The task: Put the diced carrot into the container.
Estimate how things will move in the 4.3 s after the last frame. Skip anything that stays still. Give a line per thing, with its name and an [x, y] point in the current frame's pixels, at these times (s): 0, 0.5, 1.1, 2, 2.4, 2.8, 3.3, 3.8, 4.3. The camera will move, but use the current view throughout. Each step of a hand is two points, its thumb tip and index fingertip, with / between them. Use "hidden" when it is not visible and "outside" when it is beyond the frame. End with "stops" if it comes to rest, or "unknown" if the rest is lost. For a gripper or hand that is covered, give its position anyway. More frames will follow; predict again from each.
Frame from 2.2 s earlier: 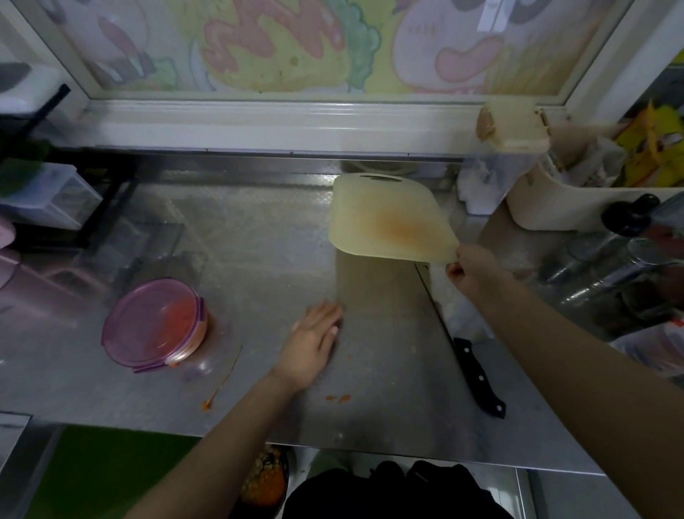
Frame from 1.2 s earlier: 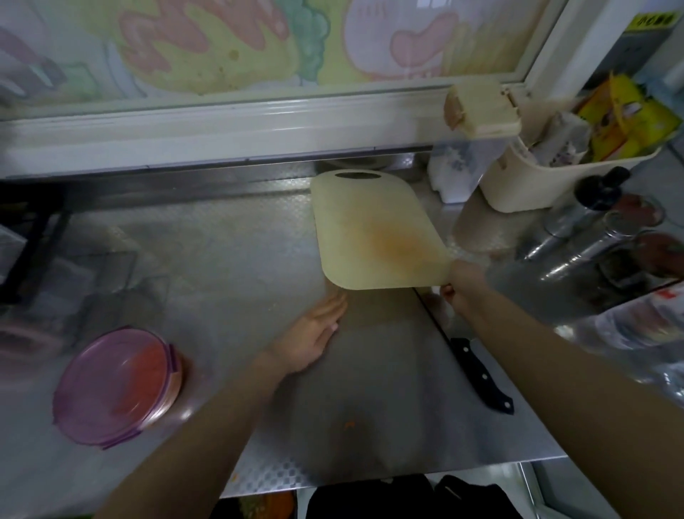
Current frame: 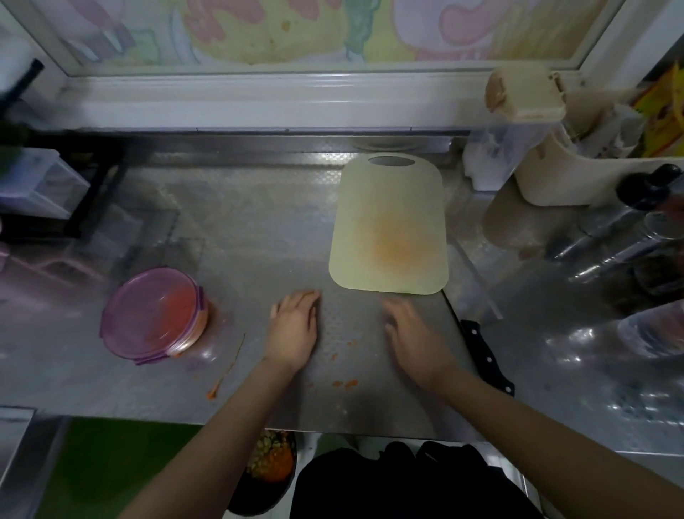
pale yellow cutting board: [390, 225] [380, 224] [374, 217] [352, 197] [346, 202] stops
left hand: [312, 308]/[316, 295] [316, 296]/[318, 281] [305, 277]/[300, 251] [321, 281]/[318, 258] [301, 314]/[318, 299] [251, 336]/[234, 312] [189, 380]/[160, 371] [197, 364]/[183, 344] [206, 361]/[195, 340]
right hand: [388, 320]/[384, 297] [428, 265]/[431, 279] [411, 255]/[414, 263] [340, 217]/[344, 220] [373, 241]/[365, 246] [337, 334]/[351, 321] [312, 356]/[311, 314] [317, 359]/[315, 317] [313, 352]/[305, 318]

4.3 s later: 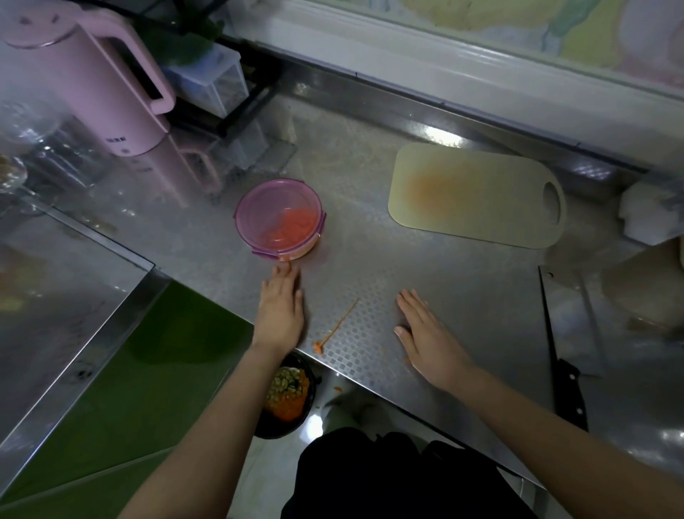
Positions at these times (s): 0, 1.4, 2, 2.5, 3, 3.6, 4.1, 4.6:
orange carrot scraps: [323, 342] [411, 378] [345, 376] [345, 376] [345, 376] [341, 395] [338, 411] [321, 422]
left hand: [300, 286]/[295, 264] [384, 328]/[393, 305] [326, 323]/[332, 296] [324, 324]/[331, 299] [310, 368]/[337, 382] [320, 371]/[328, 375] [329, 379]/[353, 391] [328, 375]/[345, 386]
right hand: [397, 321]/[400, 287] [416, 336]/[414, 314] [368, 344]/[397, 314] [372, 322]/[385, 297] [415, 342]/[431, 317] [321, 393]/[304, 363] [488, 386]/[516, 369] [333, 385]/[328, 352]

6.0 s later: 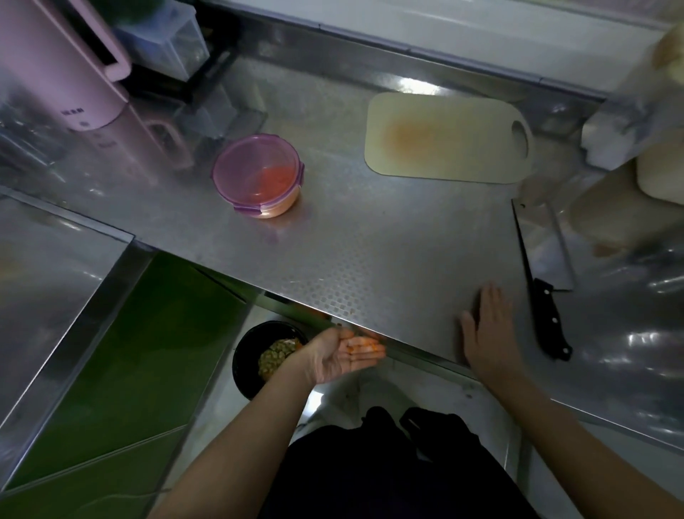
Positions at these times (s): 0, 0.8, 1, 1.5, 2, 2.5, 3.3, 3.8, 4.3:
orange carrot scraps: [362, 348] [341, 327] [338, 322] [339, 322] [337, 325] [327, 327] [331, 331] [329, 330] [310, 331]
left hand: [352, 339]/[375, 351] [334, 331]/[356, 340] [334, 330]/[355, 339] [332, 329]/[353, 342] [332, 330]/[354, 341] [331, 328]/[349, 335] [331, 331]/[356, 341] [334, 330]/[357, 338] [323, 329]/[343, 337]
right hand: [458, 307]/[483, 289] [389, 230]/[397, 202] [378, 226]/[388, 203] [384, 272]/[383, 250] [377, 299]/[380, 272] [336, 332]/[338, 296] [411, 297]/[435, 275] [354, 312]/[365, 283] [338, 329]/[335, 300]

